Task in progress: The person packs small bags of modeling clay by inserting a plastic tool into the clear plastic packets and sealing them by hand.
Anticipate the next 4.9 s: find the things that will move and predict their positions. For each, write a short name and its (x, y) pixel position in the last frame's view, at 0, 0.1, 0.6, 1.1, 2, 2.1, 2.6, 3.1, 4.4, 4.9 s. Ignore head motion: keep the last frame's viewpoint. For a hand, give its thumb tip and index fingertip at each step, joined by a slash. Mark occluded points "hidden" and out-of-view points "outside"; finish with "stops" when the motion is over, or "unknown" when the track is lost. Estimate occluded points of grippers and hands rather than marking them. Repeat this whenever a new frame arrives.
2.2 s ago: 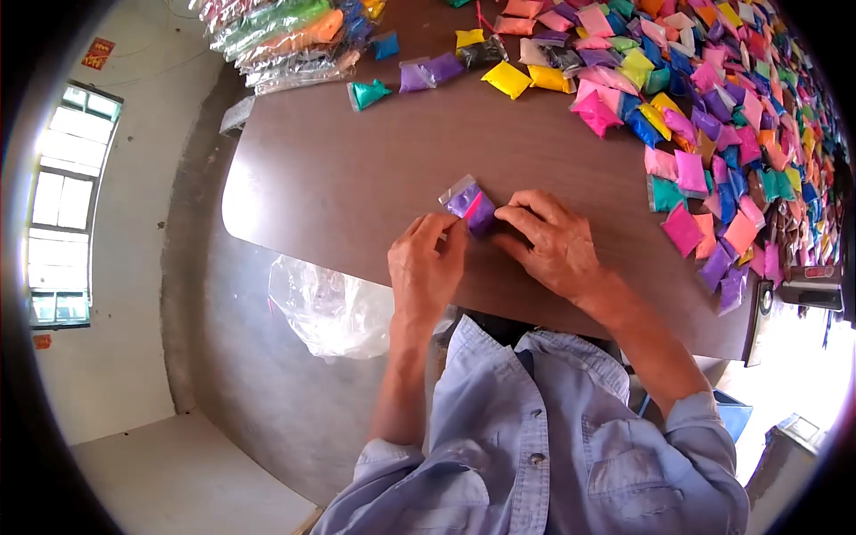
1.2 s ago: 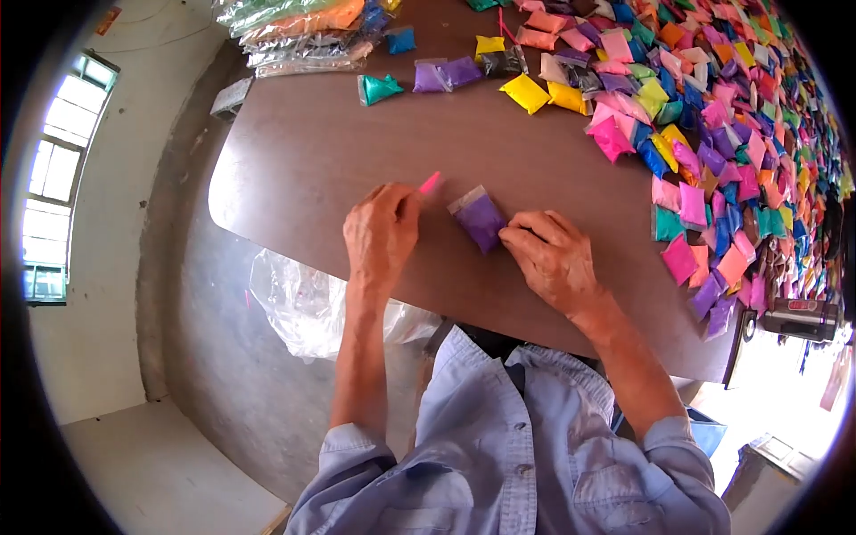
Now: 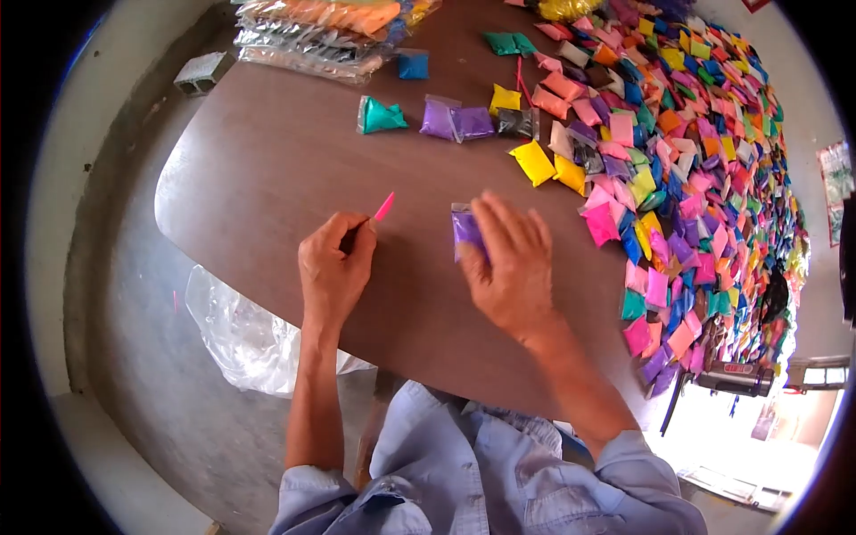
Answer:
pink plastic clay tool: (376, 218) (378, 219) (376, 214) (374, 215) (349, 206) (348, 206) (340, 200) (363, 242) (385, 269) (385, 269)
purple clay packet: (472, 123) (472, 123) (468, 135) (445, 124) (692, 356) (693, 368) (704, 382) (610, 369) (543, 319) (556, 304)
purple clay packet: (439, 118) (439, 118) (439, 118) (429, 120) (686, 342) (685, 354) (684, 373) (677, 372) stops
left hand: (368, 221)/(363, 222) (368, 222)/(363, 224) (365, 218)/(361, 221) (367, 220)/(362, 223) (350, 212)/(349, 211) (351, 213)/(348, 213) (346, 208)/(339, 211) (367, 254)/(361, 247) (558, 297)/(547, 316) (570, 298)/(558, 305)
right hand: (465, 247)/(480, 203) (483, 200)/(492, 164) (476, 135)/(466, 106) (442, 129)/(441, 112) (694, 350)/(705, 345) (694, 365)/(704, 361) (707, 371)/(708, 371) (645, 360)/(634, 350) (589, 313)/(575, 308) (602, 304)/(592, 298)

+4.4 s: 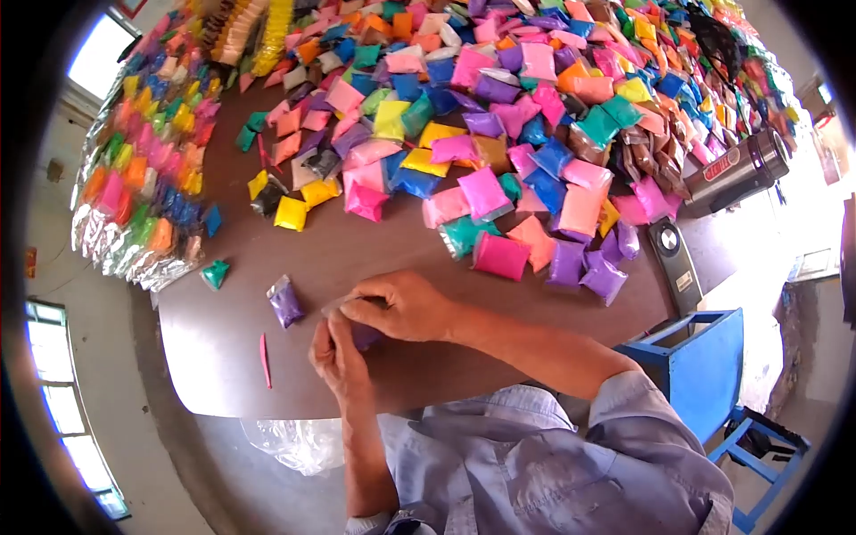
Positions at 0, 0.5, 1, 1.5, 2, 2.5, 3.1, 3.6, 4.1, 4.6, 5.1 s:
purple clay packet: (358, 328) (360, 308) (357, 291) (361, 304) (366, 316) (369, 314) (347, 300) (361, 289) (361, 297) (362, 310) (369, 321)
left hand: (331, 313)/(350, 327) (344, 304)/(360, 308) (362, 304)/(369, 319) (350, 303)/(364, 313) (346, 305)/(356, 331) (352, 306)/(359, 323) (357, 309)/(346, 310) (348, 307)/(342, 292) (356, 306)/(353, 308) (339, 308)/(343, 311) (344, 307)/(350, 313)
right hand: (351, 310)/(356, 308) (360, 292)/(363, 288) (358, 286)/(359, 283) (359, 297)/(354, 294) (360, 298)/(360, 297) (362, 293)/(361, 293) (352, 315)/(355, 282) (371, 294)/(360, 284) (364, 298)/(361, 282) (362, 304)/(362, 291) (364, 306)/(364, 293)

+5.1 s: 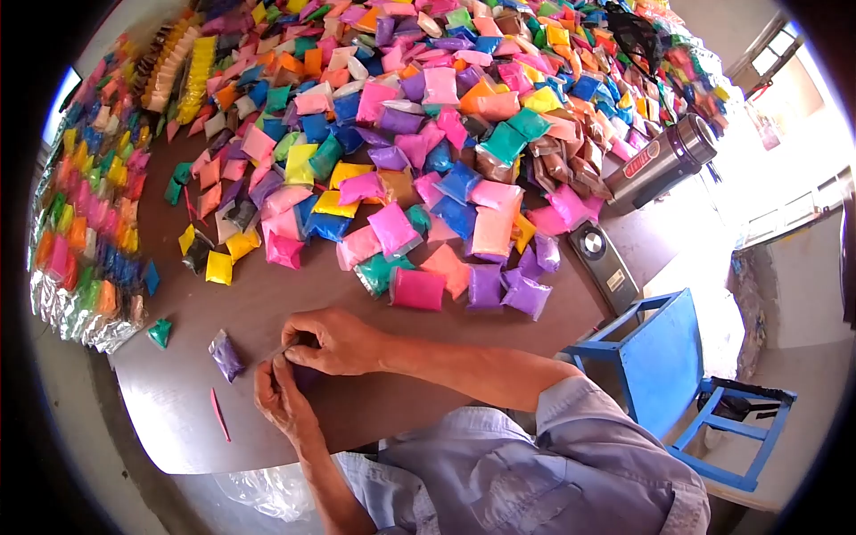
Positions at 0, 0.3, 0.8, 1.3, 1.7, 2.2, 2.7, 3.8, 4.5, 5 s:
purple clay packet: (302, 368) (293, 359) (285, 351) (282, 343) (284, 343) (288, 351) (292, 357) (292, 351) (282, 340) (283, 338)
right hand: (293, 355)/(292, 342) (291, 349)/(290, 338) (289, 347)/(286, 330) (289, 346)/(281, 325) (292, 345)/(283, 328) (291, 349)/(287, 335) (293, 348)/(293, 341) (294, 341)/(291, 332) (284, 335)/(285, 324) (286, 331)/(286, 320)

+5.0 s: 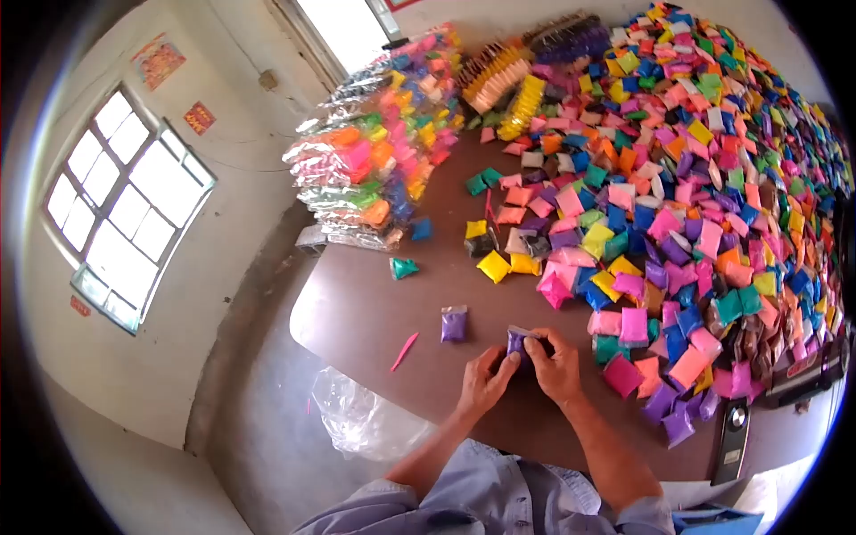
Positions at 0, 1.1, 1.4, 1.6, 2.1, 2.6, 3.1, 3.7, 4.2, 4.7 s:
purple clay packet: (519, 344) (514, 358) (511, 360) (515, 360) (513, 361) (510, 361) (511, 354) (513, 343) stops
right hand: (527, 341)/(530, 335) (520, 354)/(523, 345) stops

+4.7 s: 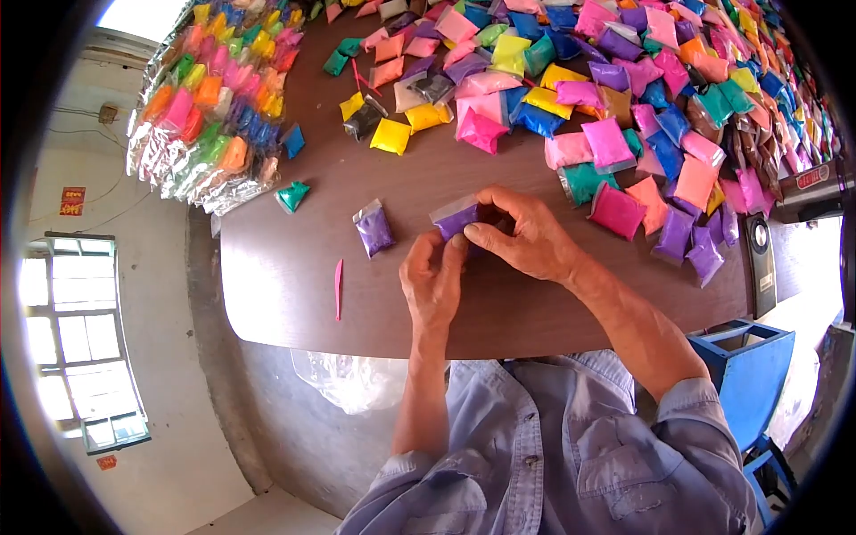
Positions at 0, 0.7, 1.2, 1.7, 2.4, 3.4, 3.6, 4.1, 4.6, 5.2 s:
pink plastic clay tool: (338, 289) (338, 289) (338, 289) (338, 289) (338, 289) (505, 278) (504, 266) (520, 247) (487, 257) (493, 259)
purple clay packet: (457, 222) (462, 230) (463, 237) (465, 246) (480, 251) (514, 265) stops
left hand: (458, 236)/(456, 236) (457, 237)/(456, 241) (454, 235)/(453, 247) (452, 238)/(452, 250) (433, 261)/(419, 250) (493, 284)/(486, 283) (498, 268)/(490, 270) (513, 248)/(506, 248) (475, 261)/(468, 262) (484, 266)/(475, 267)
right hand: (473, 231)/(472, 210) (473, 230)/(473, 219) (473, 231)/(472, 221) (471, 234)/(472, 225) (478, 238)/(483, 230) (543, 297)/(527, 281) stops

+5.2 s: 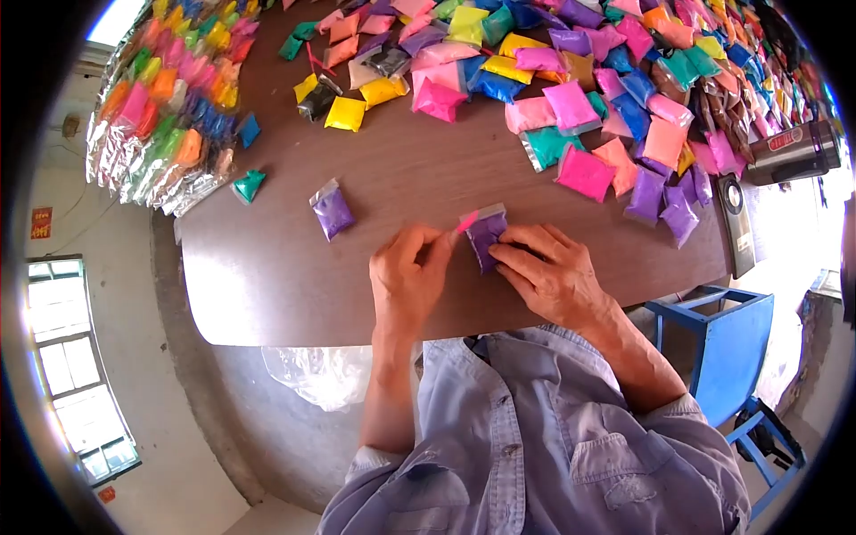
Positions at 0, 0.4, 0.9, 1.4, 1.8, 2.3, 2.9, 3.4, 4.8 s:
pink plastic clay tool: (457, 230) (463, 214) (472, 209) (471, 237) (473, 246) (458, 250) (471, 266) (314, 262) (340, 186)
purple clay packet: (332, 210) (332, 210) (332, 210) (332, 210) (332, 210) (332, 210) (332, 210) (332, 210) (354, 206)
purple clay packet: (486, 235) (486, 236) (487, 237) (484, 239) (486, 240) (484, 243) (481, 244) (477, 244) (368, 199)
left hand: (448, 236)/(439, 239) (458, 218)/(449, 222) (463, 213)/(454, 215) (457, 240)/(448, 246) (458, 249)/(449, 254) (446, 254)/(434, 260) (451, 274)/(442, 281) (308, 273)/(309, 284) (327, 196)/(321, 200)
right hand: (510, 265)/(501, 250) (508, 266)/(499, 251) (508, 269)/(501, 251) (501, 263)/(501, 243) (499, 265)/(500, 238) (500, 256)/(500, 236) (499, 249)/(498, 236) (495, 254)/(493, 237) (389, 224)/(370, 204)

